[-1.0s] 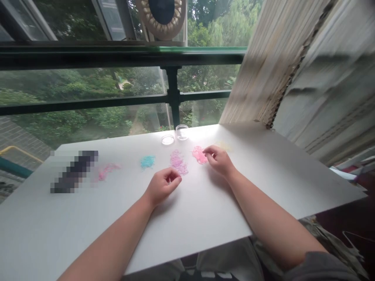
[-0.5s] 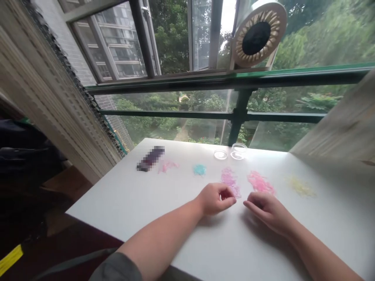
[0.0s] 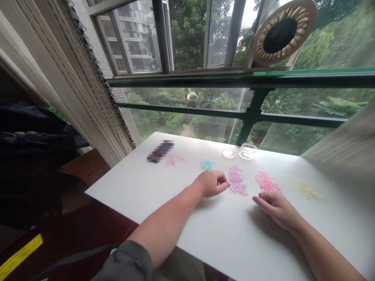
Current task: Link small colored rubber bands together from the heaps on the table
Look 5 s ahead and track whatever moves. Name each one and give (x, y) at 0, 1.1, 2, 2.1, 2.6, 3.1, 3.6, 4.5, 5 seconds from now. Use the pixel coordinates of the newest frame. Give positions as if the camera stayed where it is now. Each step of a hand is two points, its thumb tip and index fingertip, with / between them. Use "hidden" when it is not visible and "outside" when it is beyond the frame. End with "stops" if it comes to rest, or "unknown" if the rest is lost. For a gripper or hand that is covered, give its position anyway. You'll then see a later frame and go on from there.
small pink linked rubber bands: hidden hidden hidden hidden hidden (174, 165) (177, 167) (180, 164) (248, 189)
left hand: (228, 185)/(225, 186) (183, 174)/(175, 166) (181, 172)/(173, 165) (181, 171)/(173, 165) (178, 171)/(176, 169) (177, 170)/(176, 168) (178, 170)/(175, 168) (181, 165)/(180, 168) (246, 189)/(243, 189)
right hand: (252, 198)/(271, 208) (248, 205)/(263, 212) (250, 205)/(263, 212) (251, 205)/(264, 212) (250, 205)/(265, 212) (250, 205)/(264, 212) (250, 205)/(263, 212) (250, 205)/(262, 212) (250, 199)/(249, 197)

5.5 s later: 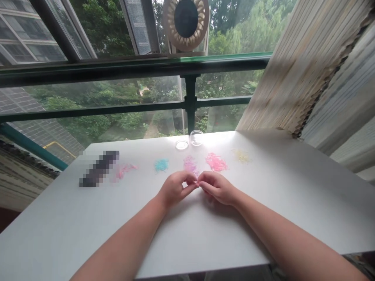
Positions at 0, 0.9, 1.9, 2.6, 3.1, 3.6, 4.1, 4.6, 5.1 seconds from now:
right hand: (200, 184)/(200, 187) (204, 187)/(206, 187) (203, 188)/(204, 187) (204, 190)/(207, 189) (205, 191)/(208, 190) (205, 191)/(208, 189) (206, 191)/(208, 189) stops

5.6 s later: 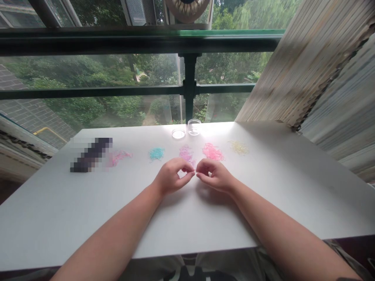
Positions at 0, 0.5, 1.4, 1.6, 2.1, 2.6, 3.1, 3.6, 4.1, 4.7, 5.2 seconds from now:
small yellow rubber band: (196, 173) (196, 171) (197, 169) (197, 170) (199, 170) (212, 159) (244, 144) (243, 145) hidden hidden hidden
small pink linked rubber bands: (195, 173) (194, 171) (194, 171) (194, 171) (194, 171) (189, 169) stops
left hand: (193, 174)/(192, 174) (192, 174)/(193, 172) (191, 173)/(192, 174) (190, 173)/(192, 174) (190, 173)/(192, 174) (187, 171)/(189, 172) stops
right hand: (199, 176)/(199, 174) (200, 176)/(200, 175) (201, 171)/(200, 173) (201, 172)/(200, 174) (201, 172)/(202, 173) (213, 160)/(213, 162) (246, 145)/(244, 147) (248, 147)/(245, 148) unknown

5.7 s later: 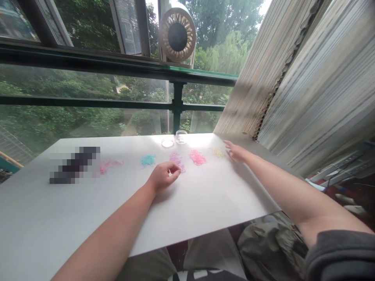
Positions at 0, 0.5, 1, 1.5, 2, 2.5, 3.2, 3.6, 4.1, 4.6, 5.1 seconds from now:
small pink linked rubber bands: (180, 170) (179, 169) (144, 156) (122, 159) hidden hidden hidden hidden hidden hidden hidden
small pink rubber band: hidden hidden hidden hidden hidden hidden (175, 165) (184, 174) stops
left hand: (178, 172)/(179, 174) (177, 171)/(178, 173) (144, 153)/(145, 155) (120, 164)/(121, 160) (122, 164)/(123, 164) unknown
right hand: (231, 153)/(223, 142) (222, 155)/(227, 159) (180, 179)/(185, 182) (183, 181)/(186, 185) (184, 180)/(187, 184) (185, 181)/(189, 185) (184, 179)/(183, 176) (184, 176)/(183, 174) (186, 174)/(186, 175) stops

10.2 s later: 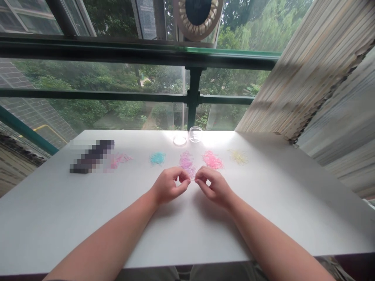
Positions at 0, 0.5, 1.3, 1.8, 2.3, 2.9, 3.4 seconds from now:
small pink rubber band: (193, 180) (216, 162) (220, 162) hidden hidden hidden hidden
left hand: (188, 182)/(188, 183) (181, 177)/(181, 180) (183, 179)/(183, 182) (184, 180)/(185, 183) stops
right hand: (199, 182)/(198, 184) (218, 164)/(215, 166) (223, 162)/(219, 163) (221, 165)/(214, 164) (223, 166)/(213, 161) (221, 165)/(212, 157) (220, 166)/(211, 157)

